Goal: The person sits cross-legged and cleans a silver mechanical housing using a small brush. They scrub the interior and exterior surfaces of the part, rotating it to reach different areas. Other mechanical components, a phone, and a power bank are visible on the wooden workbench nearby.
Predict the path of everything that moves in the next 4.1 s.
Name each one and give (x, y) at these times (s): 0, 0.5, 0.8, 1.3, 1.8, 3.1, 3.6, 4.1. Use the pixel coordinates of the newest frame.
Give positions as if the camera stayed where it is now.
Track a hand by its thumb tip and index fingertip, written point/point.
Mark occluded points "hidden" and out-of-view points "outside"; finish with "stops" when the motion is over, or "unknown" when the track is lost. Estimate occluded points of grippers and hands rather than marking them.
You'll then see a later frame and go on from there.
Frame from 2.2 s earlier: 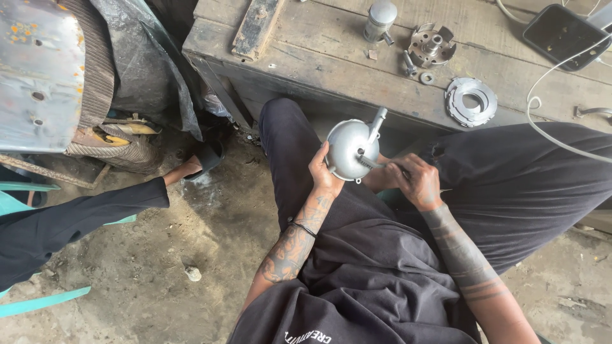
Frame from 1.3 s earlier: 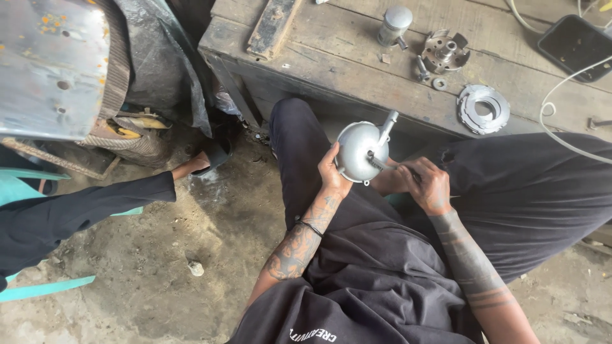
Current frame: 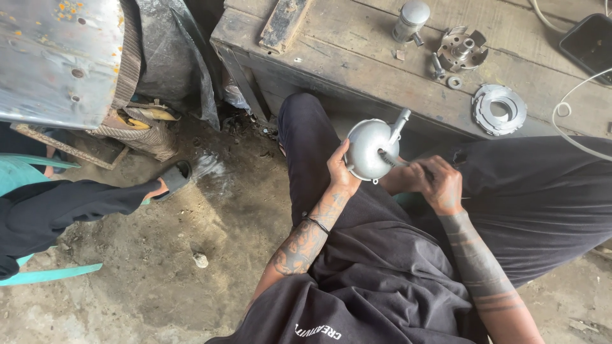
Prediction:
small dark brush: (406, 164) (405, 167) (400, 170) (406, 168) (407, 163) (411, 157) (404, 164) (425, 152)
left hand: (348, 137)/(355, 135) (348, 136)/(354, 135) (348, 135)/(355, 134) (348, 135)/(355, 135) (350, 135)/(356, 133) (349, 135)/(355, 134) (360, 146)/(364, 140) (383, 164)/(378, 153)
right hand: (414, 164)/(416, 165) (410, 165)/(412, 166) (407, 168)/(409, 167) (411, 166)/(413, 164) (413, 163)/(416, 163) (414, 161)/(418, 157) (407, 169)/(410, 165) (428, 154)/(431, 154)

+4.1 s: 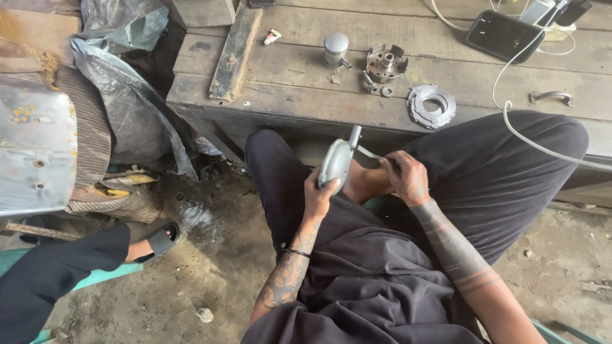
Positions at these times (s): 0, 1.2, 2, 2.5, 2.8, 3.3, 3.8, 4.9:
round silver housing cover: (336, 165) (334, 174) (346, 175) (358, 171) (370, 169) (353, 178) (354, 181) (350, 177)
small dark brush: (379, 159) (370, 157) (427, 105) (417, 129) (443, 126) (403, 145) (390, 174) (405, 148)
left hand: (342, 179)/(336, 170) (354, 192)/(349, 186) (367, 200)/(365, 194) (367, 197)/(373, 194) (348, 186)/(325, 146) (342, 179)/(342, 169) (338, 179)/(347, 171) (332, 179)/(339, 171)
right hand: (382, 160)/(385, 159) (372, 159)/(374, 163) (431, 109)/(435, 112) (401, 140)/(393, 137) (423, 141)/(412, 134) (396, 157)/(384, 143) (389, 177)/(387, 169) (406, 151)/(406, 146)

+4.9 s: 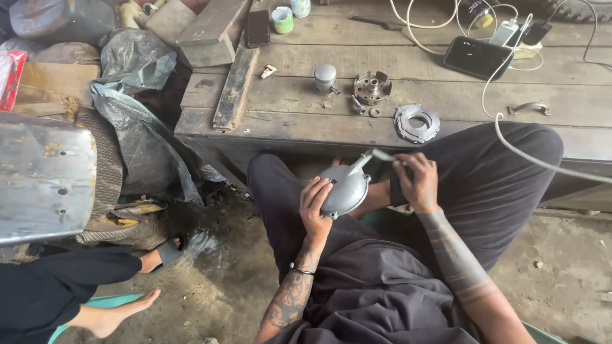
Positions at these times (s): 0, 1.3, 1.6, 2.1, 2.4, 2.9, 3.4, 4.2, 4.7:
round silver housing cover: (343, 189) (332, 185) stops
small dark brush: (394, 161) (387, 163) (370, 176) (373, 175) (370, 177) (360, 191) (369, 180) (372, 173) (372, 176)
left hand: (327, 192)/(333, 184) (320, 190)/(323, 180) (324, 192)/(321, 179) (325, 191)/(322, 179) (325, 190)/(320, 179) (317, 183)/(318, 175) (320, 181)/(319, 179) (312, 181)/(314, 174) (307, 176)/(314, 175)
right hand: (396, 163)/(395, 158) (399, 163)/(387, 158) (371, 181)/(369, 173) (375, 178)/(372, 172) (371, 180)/(367, 173) (359, 193)/(357, 188) (369, 182)/(366, 175) (373, 176)/(371, 171) (372, 177)/(370, 172)

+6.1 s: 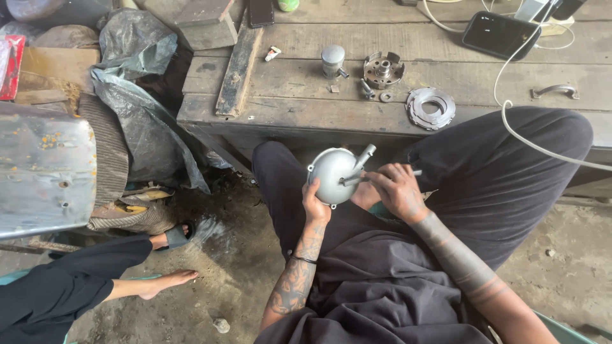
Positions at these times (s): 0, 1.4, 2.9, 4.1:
round silver housing cover: (336, 176) (342, 187) (361, 187) (353, 186)
small dark brush: (368, 177) (374, 159) (417, 150) (392, 160)
left hand: (319, 172)/(316, 174) (353, 206)/(347, 200) (336, 192)/(348, 170) (336, 190)/(344, 179)
right hand: (370, 182)/(369, 178) (376, 163)/(374, 157) (398, 158)/(388, 146) (390, 159)/(390, 156)

